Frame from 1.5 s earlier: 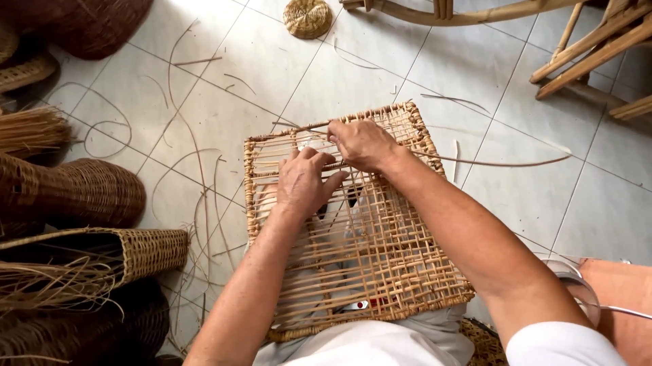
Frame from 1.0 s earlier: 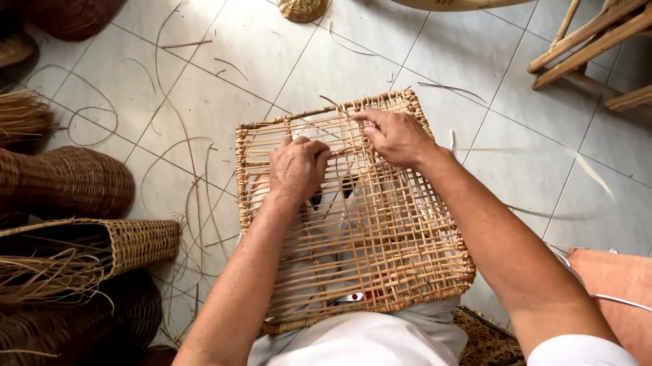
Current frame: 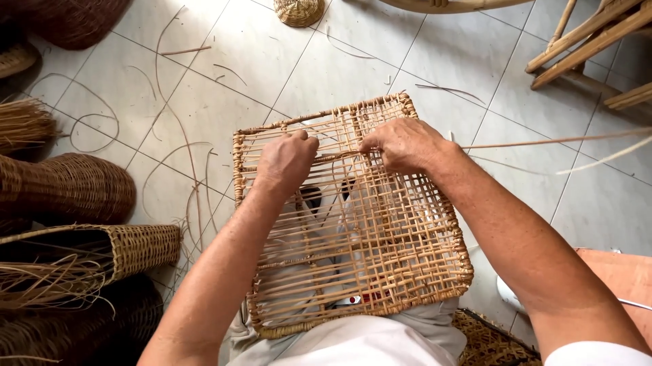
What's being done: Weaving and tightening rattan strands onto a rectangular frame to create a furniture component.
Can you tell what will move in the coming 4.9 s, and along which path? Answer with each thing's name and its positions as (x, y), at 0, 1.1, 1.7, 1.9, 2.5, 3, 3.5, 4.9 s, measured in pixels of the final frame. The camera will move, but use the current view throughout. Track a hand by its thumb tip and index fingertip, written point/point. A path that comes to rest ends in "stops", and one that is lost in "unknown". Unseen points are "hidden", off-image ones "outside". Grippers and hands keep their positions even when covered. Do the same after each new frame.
long thin rattan strand: (479, 146) (464, 117) (463, 109) (463, 110) (465, 118) (465, 119) (468, 117) (470, 118)
left hand: (309, 151)/(309, 152) (304, 153)/(307, 154) (316, 158)/(307, 154) (319, 159)/(313, 159) (323, 160)/(318, 162) (330, 162)/(316, 166) (322, 159)/(315, 164) (321, 160)/(315, 159)
right hand: (387, 143)/(357, 142) (376, 146)/(358, 143) (370, 149)/(363, 151) (368, 148)/(363, 149) (363, 152)/(367, 154) (366, 152)/(369, 155) (366, 152)/(370, 157) (377, 143)/(386, 157)

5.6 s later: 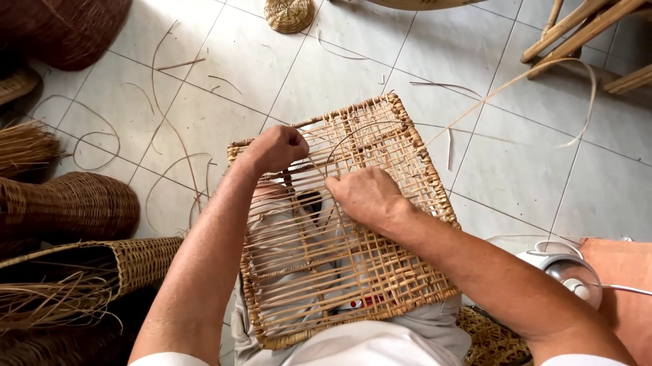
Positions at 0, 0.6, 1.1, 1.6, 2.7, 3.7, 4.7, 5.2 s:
long thin rattan strand: (448, 127) (442, 185) (351, 196) (347, 200) (338, 186) (342, 192) (338, 192) (332, 188)
left hand: (308, 156)/(304, 156) (302, 148)/(303, 149) (304, 154)/(305, 153) (308, 157)/(305, 150) (290, 138)/(290, 131) (305, 139)/(300, 139) (311, 140)/(304, 135) (302, 130)/(301, 128)
right hand: (344, 182)/(341, 185) (365, 193)/(353, 197) (383, 207)/(364, 203) (378, 216)/(349, 196) (353, 207)/(338, 185) (358, 216)/(341, 191) (353, 215)/(338, 195) (347, 210)/(335, 189)

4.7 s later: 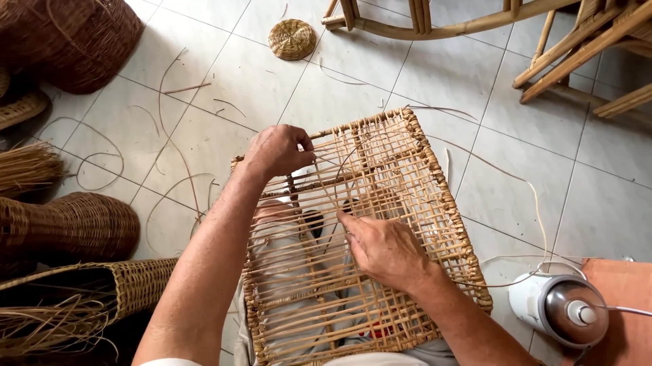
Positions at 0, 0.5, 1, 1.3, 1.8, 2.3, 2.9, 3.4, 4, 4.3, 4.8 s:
rectangular woven rattan frame: (358, 244) (356, 246) (357, 246) (355, 244) (355, 246) (354, 245) (355, 243) (352, 245) (357, 245) (365, 296) (372, 318)
long thin rattan strand: (340, 212) (334, 209) (355, 232) (351, 232) (340, 232) (336, 227) (331, 220) (357, 219) (286, 206) (279, 243) (295, 263)
left hand: (315, 161)/(308, 156) (305, 151)/(304, 150) (309, 150)/(307, 147) (308, 152)/(307, 147) (301, 145)/(307, 146) (307, 150)/(307, 145) (277, 99)/(285, 96) (257, 134)/(243, 139) (146, 155)/(149, 127) (149, 239)/(130, 189) (249, 169)/(239, 173)
right hand: (356, 236)/(340, 216) (350, 231)/(338, 209) (376, 256)/(360, 230) (375, 253)/(356, 229) (362, 254)/(345, 233) (356, 250)/(339, 224) (359, 246)/(338, 216) (470, 196)/(467, 166) (552, 205)/(508, 171) outside (382, 205)/(358, 129)

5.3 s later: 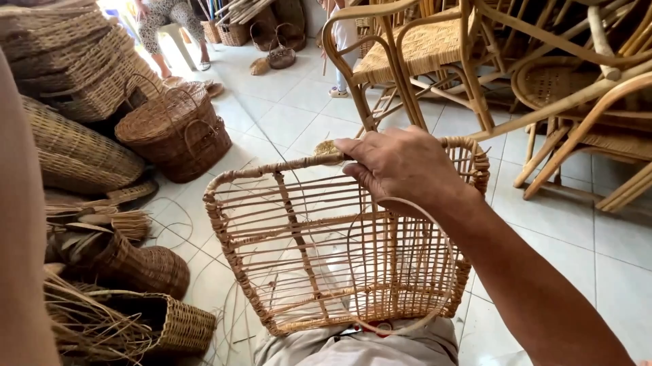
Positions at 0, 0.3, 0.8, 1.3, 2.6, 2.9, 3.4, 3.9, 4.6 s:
rectangular woven rattan frame: (346, 236) (343, 234) (349, 240) (345, 238) (346, 231) (349, 233) (349, 228) (350, 228) (346, 217)
long thin rattan strand: (301, 193) (293, 192) (294, 163) hidden (323, 158) (331, 136) (336, 136) stops
left hand: (247, 2)/outside (270, 153)/(281, 135) (259, 18)/(255, 22) unknown
right hand: (344, 165)/(338, 143) (342, 166)/(340, 138) (346, 166)/(341, 140) (340, 170)/(336, 140) (322, 150)/(322, 145) (329, 136)/(339, 147) (330, 131)/(342, 144) (336, 127)/(344, 139) (331, 114)/(341, 126)

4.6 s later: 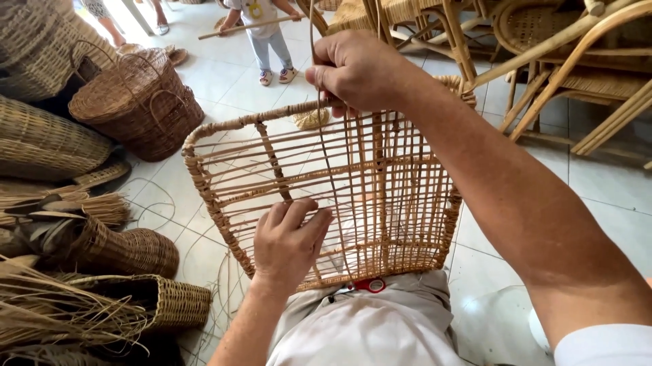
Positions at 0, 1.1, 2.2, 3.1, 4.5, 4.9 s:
rectangular woven rattan frame: (334, 190) (331, 199) (331, 202) (327, 207) (322, 189) (322, 186)
long thin rattan strand: (318, 97) (313, 94) (309, 98) (311, 96) (304, 94) (306, 93)
left hand: (327, 211)/(322, 211) (314, 104)/(321, 93) (314, 108)/(314, 103) (313, 98)/(313, 96) (305, 83)/(299, 86) (306, 79)/(298, 82)
right hand: (309, 74)/(322, 88) (314, 120)/(331, 73) (318, 161)/(326, 85) (329, 159)/(324, 86) (335, 194)/(335, 143) (329, 206)/(336, 157)

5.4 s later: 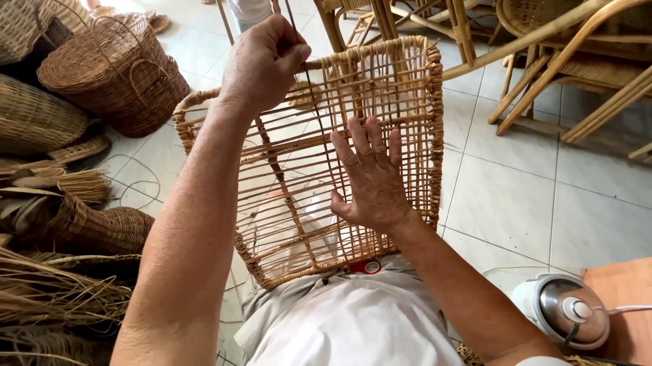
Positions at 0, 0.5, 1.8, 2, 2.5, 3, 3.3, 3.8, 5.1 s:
right hand: (334, 191)/(338, 135) (335, 200)/(336, 148) (338, 218)/(339, 167) (341, 216)/(340, 167) (340, 228)/(339, 180) (343, 237)/(343, 193) (349, 235)/(344, 192) (338, 226)/(353, 181) (341, 212)/(355, 170)

